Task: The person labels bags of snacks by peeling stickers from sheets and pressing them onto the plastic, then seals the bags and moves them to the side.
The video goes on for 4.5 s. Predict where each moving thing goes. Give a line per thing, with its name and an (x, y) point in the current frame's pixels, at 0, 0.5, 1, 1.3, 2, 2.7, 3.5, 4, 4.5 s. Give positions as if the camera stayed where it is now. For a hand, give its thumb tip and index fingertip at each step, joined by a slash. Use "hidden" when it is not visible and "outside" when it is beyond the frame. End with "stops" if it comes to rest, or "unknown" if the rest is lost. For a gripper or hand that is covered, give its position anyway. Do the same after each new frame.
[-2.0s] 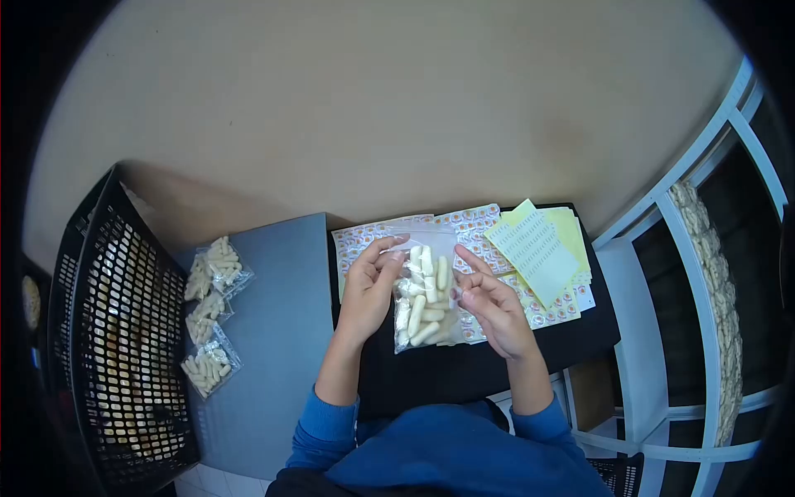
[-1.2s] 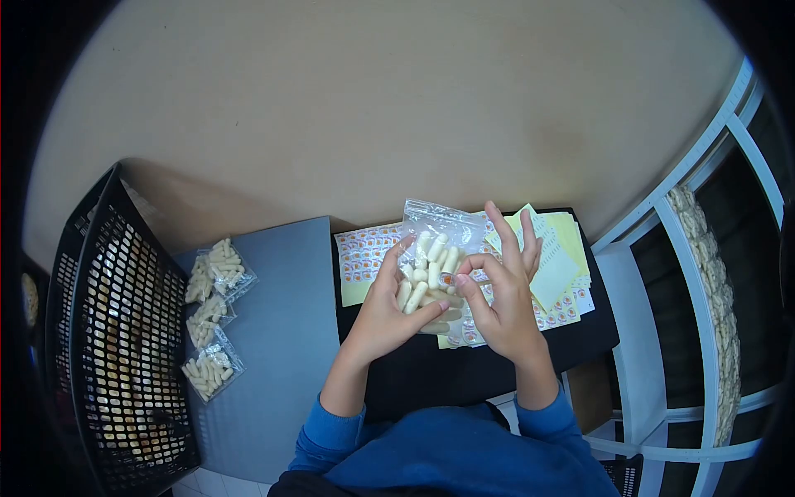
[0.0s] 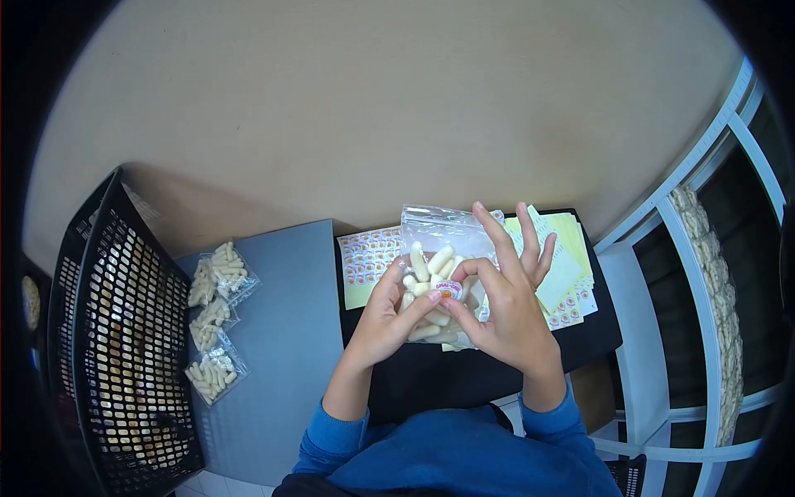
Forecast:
clear zip bag of white snack sticks: (439, 273) (441, 273) (442, 283) (422, 294) (418, 334) (427, 346) (427, 346) (427, 346) (416, 335)
yellow sheet of white price labels: (553, 263) (553, 263) (553, 263) (553, 263) (550, 232) (472, 245) (463, 241) (465, 252) (535, 231)
round pink and orange sticker: (447, 292) (446, 292) (442, 301) (414, 299) (413, 339) hidden hidden (421, 333) hidden
left hand: (439, 297)/(432, 254) (447, 306)/(430, 253) (438, 292)/(432, 264) (415, 287)/(407, 268) (416, 345)/(391, 302) (444, 289)/(443, 276) (433, 295)/(431, 277) (423, 278)/(417, 255) (421, 322)/(391, 292)
right hand: (456, 296)/(469, 284) (450, 278)/(460, 264) (444, 308)/(455, 260) (500, 298)/(518, 270) (554, 278)/(552, 271) (478, 311)/(484, 302) (477, 307)/(493, 290) (516, 287)/(558, 259) (554, 276)/(585, 279)

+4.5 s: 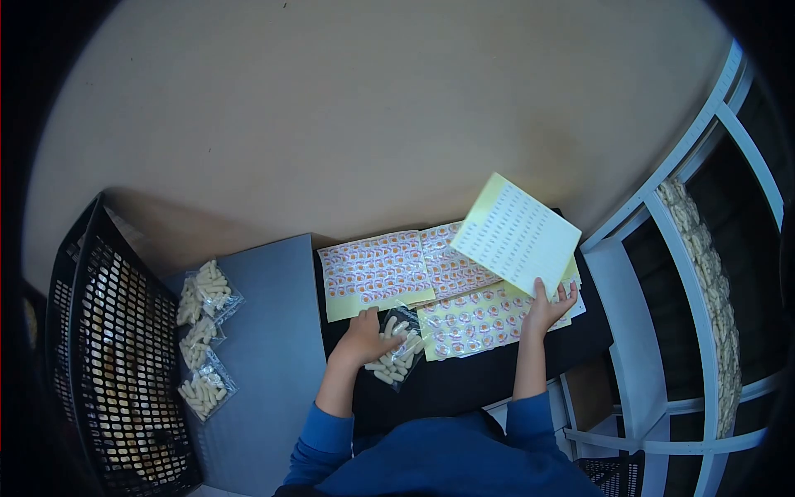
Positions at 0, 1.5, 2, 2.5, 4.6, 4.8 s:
clear zip bag of white snack sticks: (396, 348) (415, 316) (416, 320) (422, 337) hidden hidden
clear zip bag of white snack sticks: (206, 388) (206, 388) (206, 388) (206, 388) (215, 387) (231, 384)
yellow sheet of white price labels: (515, 236) (518, 261) stops
round pink and orange sticker: hidden (427, 321) (426, 333) (425, 345) hidden hidden
small white price label: hidden (423, 285) (412, 294) (405, 302) hidden hidden
left hand: (402, 334)/(372, 304) (428, 326)/(410, 288) (431, 330)/(411, 288) (406, 316)/(404, 310) (219, 398)/(185, 387) (239, 395)/(201, 382)
right hand: (538, 281)/(570, 282) (423, 290)/(427, 289) (416, 296)/(424, 295) (420, 302)/(444, 285) (620, 481)/(629, 484) (623, 422)/(636, 423)

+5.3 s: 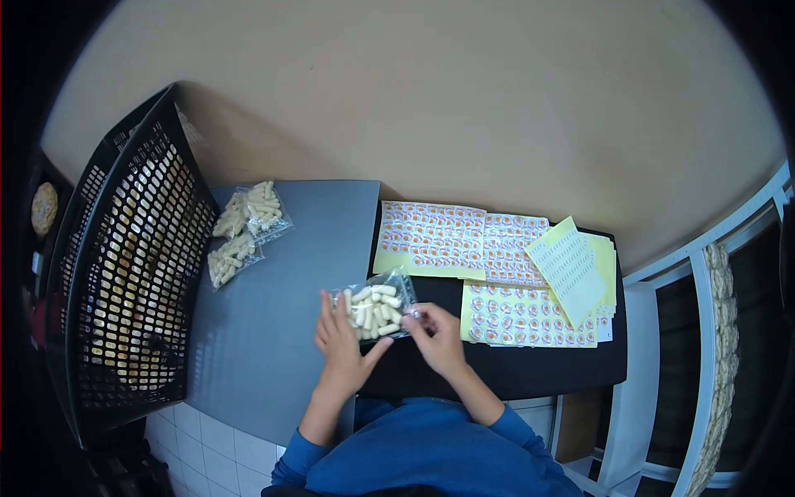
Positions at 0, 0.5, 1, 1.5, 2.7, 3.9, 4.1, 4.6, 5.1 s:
clear zip bag of white snack sticks: (374, 308) (504, 304) (496, 287) (486, 298) (471, 288) (489, 277) (491, 273) (477, 288) (462, 287)
left hand: (388, 341)/(342, 298) (493, 286)/(487, 247) (488, 272)/(481, 224) (483, 275)/(467, 231) (474, 272)/(423, 176) (466, 260)/(414, 173) (457, 255)/(410, 172) (467, 266)/(420, 172) (450, 268)/(430, 175)
right hand: (409, 319)/(411, 312) (517, 277)/(518, 271) (501, 278)/(511, 273) (497, 281)/(508, 278) (497, 278)/(501, 272) (531, 273)/(533, 269) (528, 269)/(542, 253) (495, 264)/(496, 266) (474, 276)/(480, 277)

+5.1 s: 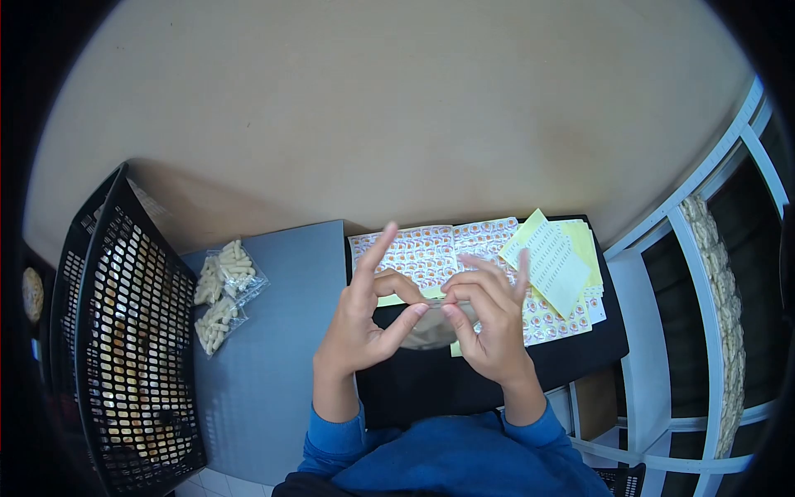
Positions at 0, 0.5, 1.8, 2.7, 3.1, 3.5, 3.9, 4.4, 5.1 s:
clear zip bag of white snack sticks: (432, 324) (423, 367) stops
yellow sheet of round pink and orange stickers: (406, 261) (404, 264) (436, 237) (410, 237) (406, 241) (407, 251) (429, 271) (479, 265) (429, 258)
round pink and orange sticker: hidden hidden (428, 289) (424, 283) (423, 283) (420, 290) (419, 301) (423, 307) (489, 315)
left hand: (418, 307)/(377, 223) (365, 309)/(368, 280) (395, 288)/(422, 261) (396, 285)/(421, 260) (393, 287)/(423, 262) (389, 286)/(421, 261) (389, 285)/(421, 255) (388, 280)/(424, 254) (384, 268)/(396, 262)
right hand: (445, 308)/(450, 307) (430, 314)/(426, 301) (450, 292)/(449, 275) (435, 281)/(439, 272) (435, 292)/(435, 284) (435, 299)/(434, 296) (439, 309)/(437, 309) (444, 317)/(444, 317) (498, 318)/(496, 309)

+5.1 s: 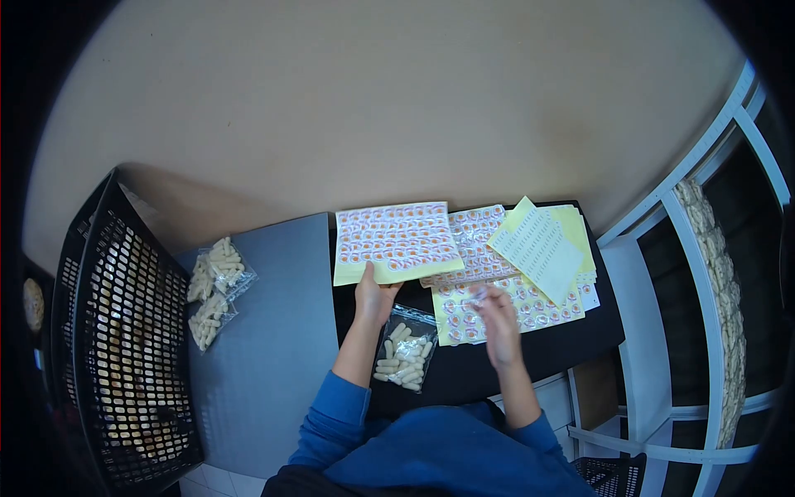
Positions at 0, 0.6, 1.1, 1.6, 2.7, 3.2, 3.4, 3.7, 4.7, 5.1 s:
clear zip bag of white snack sticks: (405, 352) (411, 350) (442, 294) (409, 290) (402, 282) (413, 274) (420, 271) (443, 272) (422, 333) (417, 373)
yellow sheet of white price labels: (537, 248) (537, 248) (537, 248) (537, 248) (537, 248) (537, 248) (537, 248) (537, 248) (537, 247) (511, 245)
round pink and orange sticker: (472, 302) (437, 321) (454, 297) (437, 285) (430, 286) (429, 289) (429, 288) (436, 290) hidden hidden
left hand: (367, 258)/(380, 251) (408, 349)/(372, 320) (416, 278)/(414, 258) (414, 261)/(427, 250) (435, 294)/(427, 247) (434, 304)/(424, 244) (434, 301)/(422, 242) (431, 279)/(431, 250) (423, 341)/(402, 290) (473, 285)/(480, 255)
right hand: (482, 305)/(479, 295) (446, 327)/(449, 324) (468, 293)/(468, 290) (451, 278)/(459, 275) (444, 277)/(448, 270) (436, 267)/(461, 212) (439, 279)/(460, 215) (450, 296)/(479, 223) (555, 283)/(554, 280) (556, 309)/(557, 314)

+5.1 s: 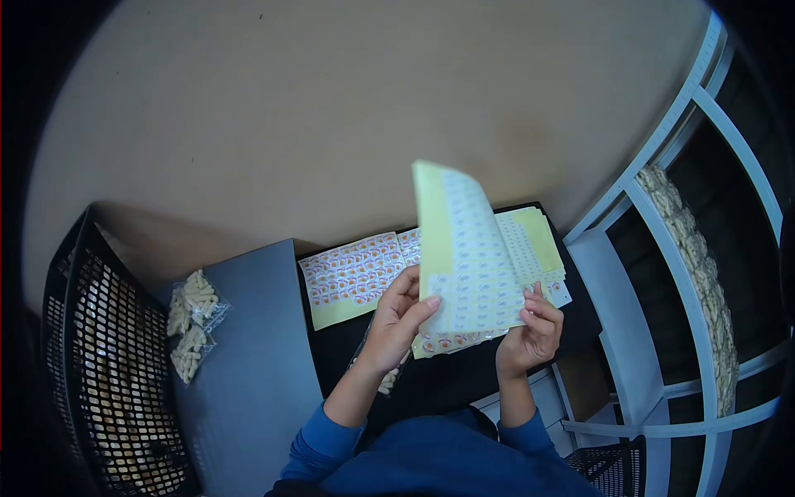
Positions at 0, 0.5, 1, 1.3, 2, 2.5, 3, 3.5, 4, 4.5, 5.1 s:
clear zip bag of white snack sticks: (388, 374) (388, 374) (388, 374) (388, 374) (388, 374) (388, 374) (385, 350) (412, 298) (400, 309) (403, 315) (415, 320)
yellow sheet of white price labels: (463, 255) (428, 258) (412, 256) (417, 254) (403, 265) (427, 248) (502, 247) (515, 251) stops
round pink and orange sticker: hidden hidden hidden hidden (382, 351) (382, 351) (385, 354) (412, 315) (419, 318) (422, 324) (424, 337)
small white price label: hidden hidden hidden hidden hidden hidden hidden (457, 279) (414, 278) stops
left hand: (432, 296)/(437, 267) (431, 310)/(428, 274) (419, 311)/(419, 278) (417, 311)/(415, 270) (398, 311)/(381, 255) (374, 275)/(370, 257) (387, 368)/(366, 342) (411, 327)/(404, 275) (422, 337)/(408, 267) (422, 343)/(404, 267) (427, 356)/(402, 271)
right hand: (521, 310)/(521, 315) (437, 312)/(441, 292) (429, 299)/(433, 284) (428, 295)/(434, 282) (487, 286)/(493, 263) (490, 291)/(545, 259) (522, 281)/(553, 265) (463, 275)/(465, 272) (423, 282)/(427, 278) (415, 285)/(424, 282) (421, 282)/(442, 242)

